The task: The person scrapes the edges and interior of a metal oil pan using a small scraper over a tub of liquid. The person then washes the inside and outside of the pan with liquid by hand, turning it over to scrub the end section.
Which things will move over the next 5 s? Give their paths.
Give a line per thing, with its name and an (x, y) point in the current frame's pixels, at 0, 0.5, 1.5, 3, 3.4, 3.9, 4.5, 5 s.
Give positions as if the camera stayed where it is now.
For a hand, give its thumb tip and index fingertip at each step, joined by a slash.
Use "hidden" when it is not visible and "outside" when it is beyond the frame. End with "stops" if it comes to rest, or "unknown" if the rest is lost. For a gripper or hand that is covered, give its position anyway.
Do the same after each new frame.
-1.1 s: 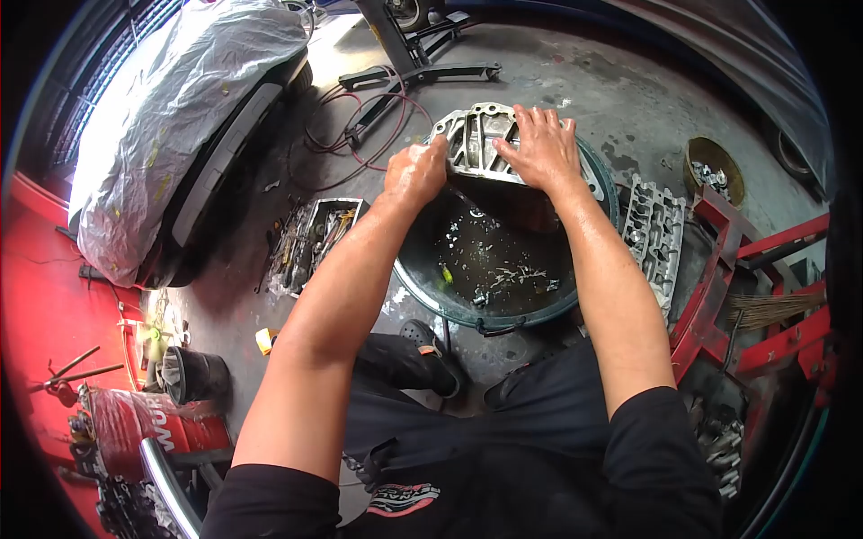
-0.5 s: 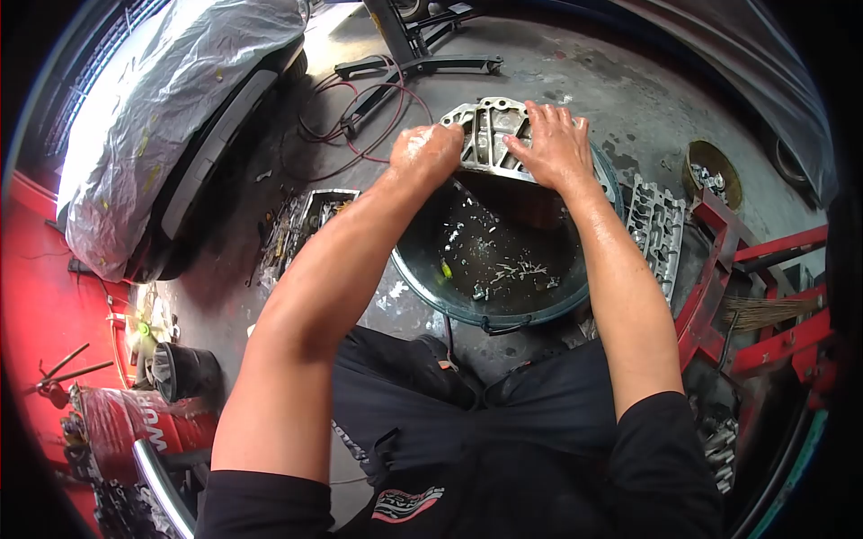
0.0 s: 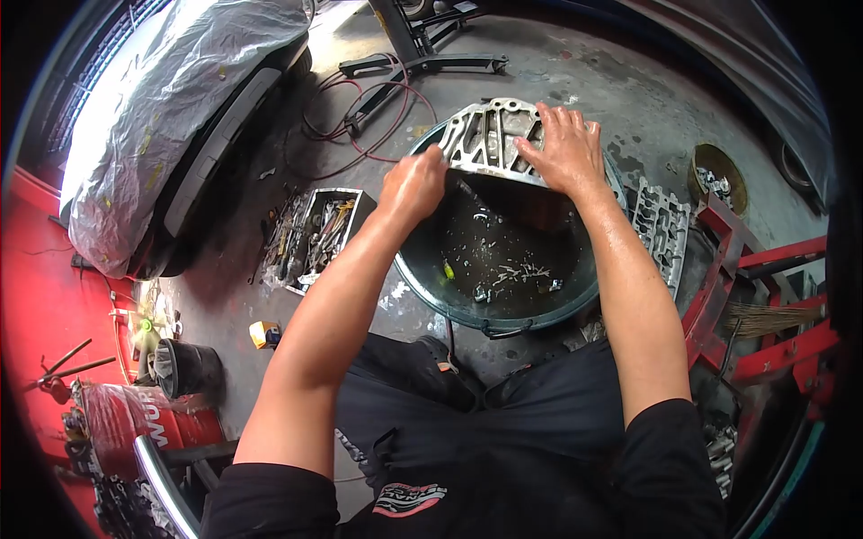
small white scraper: (444, 146) (431, 154) (486, 144) (485, 118) (447, 109) (496, 124) (535, 125) (514, 169)
left hand: (443, 164)/(434, 164) (429, 172)/(422, 170) (486, 158)/(476, 159) (461, 138)/(464, 133) (423, 127)/(422, 126) (481, 151)/(478, 156) (518, 148)/(512, 150) (500, 181)/(493, 188)
right hand: (522, 139)/(545, 104) (518, 138)/(540, 102) (522, 142)/(546, 106) (537, 133)/(544, 110) (544, 134)/(549, 109) (541, 123)/(541, 106) (556, 120)/(553, 112) (577, 128)/(560, 111)

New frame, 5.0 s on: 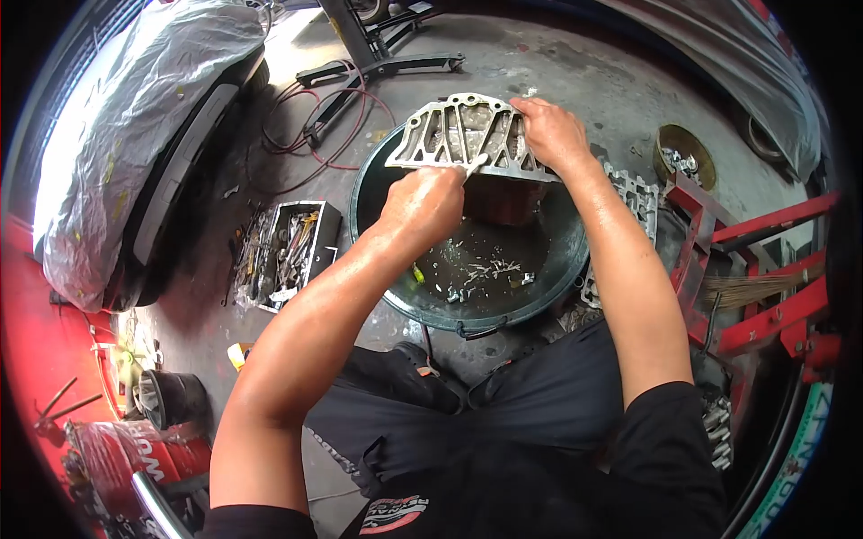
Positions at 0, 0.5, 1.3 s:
ribbed metal oil pan: (483, 150) (479, 153) (499, 158)
small white scraper: (473, 167) (490, 126) (500, 110)
left hand: (459, 181)/(453, 189) (469, 147)/(464, 150) (490, 137)/(481, 138)
right hand: (536, 120)/(517, 105) (529, 129)/(508, 103) (528, 120)/(530, 119)

